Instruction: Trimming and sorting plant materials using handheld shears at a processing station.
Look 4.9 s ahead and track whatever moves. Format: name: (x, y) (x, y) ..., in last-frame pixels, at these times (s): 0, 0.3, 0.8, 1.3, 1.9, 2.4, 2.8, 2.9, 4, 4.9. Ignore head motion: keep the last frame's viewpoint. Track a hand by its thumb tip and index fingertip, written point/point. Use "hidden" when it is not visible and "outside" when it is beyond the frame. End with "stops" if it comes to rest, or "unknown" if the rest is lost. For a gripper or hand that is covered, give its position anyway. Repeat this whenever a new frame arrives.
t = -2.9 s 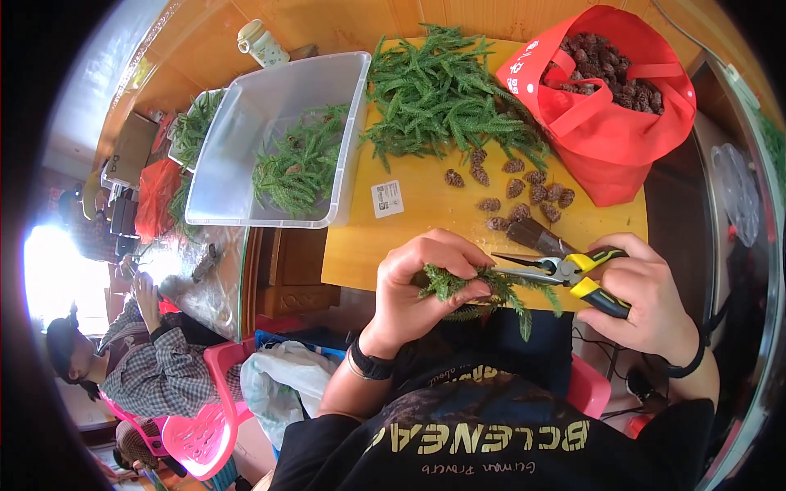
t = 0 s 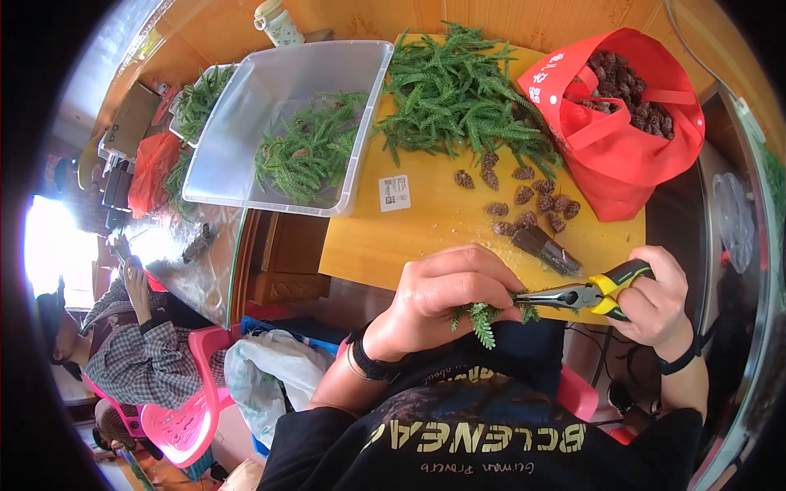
yellow and black pliers: (592, 295) (601, 285) (595, 288) (595, 292) (597, 287) (601, 286) (598, 292) (599, 292) (595, 268) (616, 258)
green sprig with pine cone attached: (489, 314) (492, 299) (492, 298) (497, 305) (495, 300) (495, 301) (495, 308) (496, 308) (489, 304) (425, 215)
left hand: (514, 321)/(505, 301) (512, 313)/(511, 300) (511, 315)/(514, 300) (517, 314)/(517, 300) (511, 321)/(521, 305) (513, 324)/(521, 309) (514, 327)/(521, 311) (514, 327)/(520, 310) (486, 313)/(475, 257) (426, 219)/(415, 189)
right hand: (607, 305)/(628, 293) (599, 309)/(617, 288) (598, 305)/(615, 287) (600, 306)/(620, 297) (596, 304)/(610, 281) (610, 291)/(627, 279) (610, 301)/(632, 290) (610, 301)/(632, 291) (596, 307)/(601, 282) (614, 281)/(626, 279)

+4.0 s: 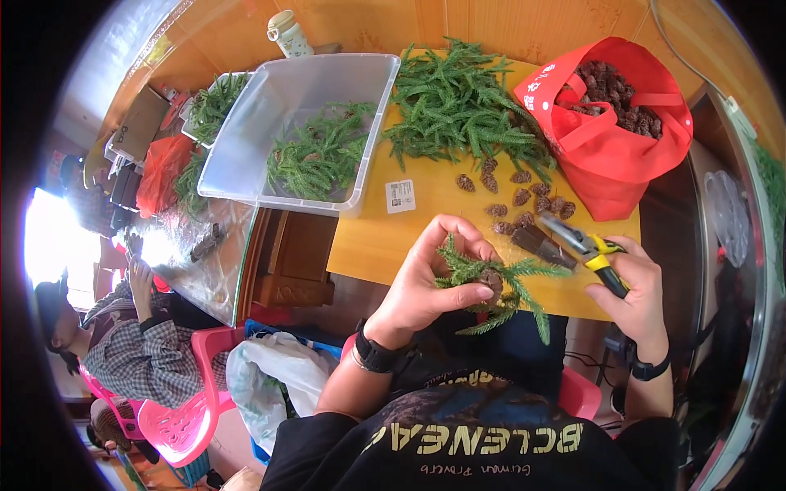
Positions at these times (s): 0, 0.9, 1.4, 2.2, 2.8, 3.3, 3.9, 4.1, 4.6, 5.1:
yellow and black pliers: (589, 254) (611, 256) (605, 251) (615, 249) stops
green sprig with pine cone attached: (491, 284) (441, 208) (281, 125) (452, 215) (505, 276) (504, 276) (507, 273) (500, 267) (333, 80) (333, 80)
left hand: (489, 291)/(477, 240) (432, 207)/(422, 180) (262, 124)/(239, 112) (456, 228)/(430, 165) (503, 280)/(500, 259) (506, 268)/(503, 262) (506, 267)/(499, 256) (493, 259)/(487, 244) (334, 174)/(333, 162) (479, 186)/(475, 161)
right hand: (593, 291)/(597, 267) (611, 278)/(622, 275) (603, 283)/(615, 271) (594, 265)/(604, 232) (522, 280)/(524, 218) (528, 268)/(522, 223) (527, 276)/(527, 237) (532, 274)/(536, 218) (575, 273)/(576, 239) (570, 270)/(571, 249)

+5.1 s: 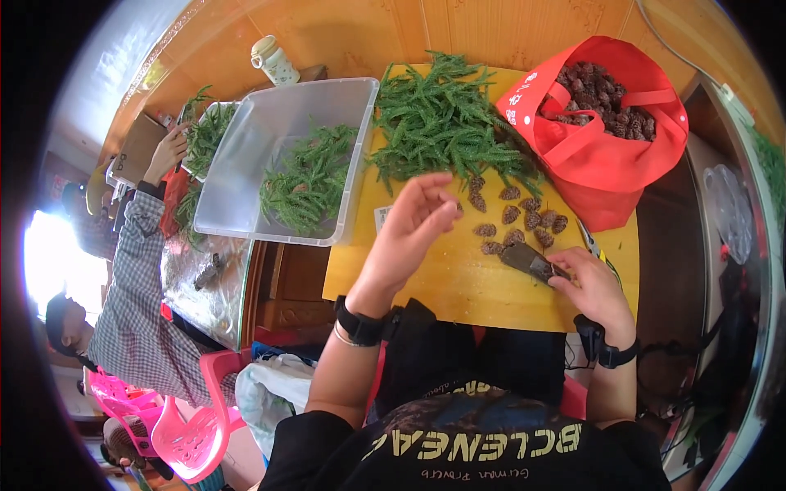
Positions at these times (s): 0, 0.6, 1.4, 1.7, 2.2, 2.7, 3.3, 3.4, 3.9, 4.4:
left hand: (451, 206)/(449, 179) (485, 179)/(474, 154) (421, 186)/(426, 168) (435, 190)/(437, 176) (424, 171)/(422, 161) unknown
right hand: (556, 282)/(555, 260) (517, 276)/(517, 266) (558, 354)/(544, 347) (491, 333)/(471, 321) (537, 282)/(529, 255) (578, 232)/(586, 226) (559, 218)/(566, 204) (556, 221)/(563, 207) (548, 199)/(554, 189) (540, 192)/(545, 184)

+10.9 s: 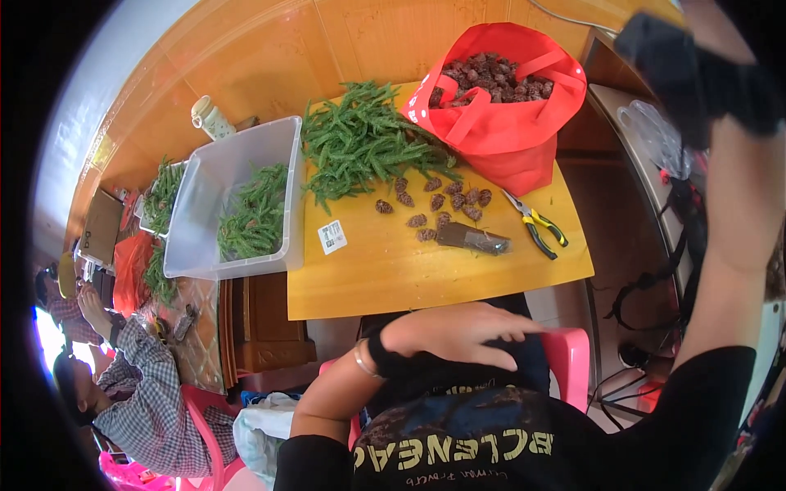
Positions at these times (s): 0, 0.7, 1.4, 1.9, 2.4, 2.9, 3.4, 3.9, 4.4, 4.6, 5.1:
green pine sprig: hidden hidden (386, 154) (422, 187) (419, 200) (418, 208) (425, 216) (426, 220) (430, 226) (430, 229) (368, 245)
left hand: (508, 369)/(543, 330) (352, 274)/(361, 258) (359, 225)/(367, 219) (413, 201)/(411, 181) (401, 204)/(404, 200) (405, 210)/(400, 205) (411, 214)/(393, 186) (414, 219)/(407, 197) (423, 229)/(420, 203) (424, 233)/(419, 204) (364, 236)/(347, 214)
right hand: outside (611, 265)/(602, 248) (399, 169)/(400, 163) (468, 147)/(456, 161) (456, 183)/(447, 175) (447, 214)/(432, 193) (439, 224)/(440, 210) (438, 208)/(436, 200) (442, 208)/(439, 197) (446, 212)/(443, 198) (474, 225)/(472, 214)

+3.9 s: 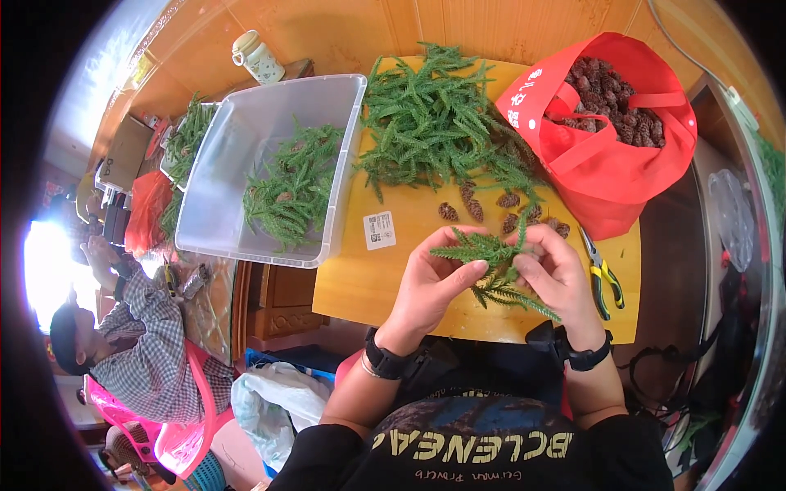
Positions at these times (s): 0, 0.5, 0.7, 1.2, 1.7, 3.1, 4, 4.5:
green pine sprig: (494, 263) (497, 272) (496, 274) (415, 254) (400, 252) stops
small brown pine cone: (485, 260) (485, 260) (485, 260) (485, 260) (495, 262) (458, 330) (499, 333) (492, 316)
thin brown wire: hidden hidden hidden hidden hidden (506, 254) (550, 244) (555, 251)
left hand: (484, 263)/(479, 228) (490, 279)/(493, 241) (490, 283)/(493, 244) (413, 245)/(398, 212) (489, 278)/(495, 247) (457, 337)/(456, 323) (501, 333)/(514, 330) (436, 315)/(443, 323)
right hand: (514, 258)/(513, 245) (519, 260)/(520, 245) (520, 263)/(522, 245) (537, 265)/(539, 252) (528, 263)/(534, 257) (509, 236)/(511, 229) (598, 211)/(573, 184) (603, 224)/(578, 197)

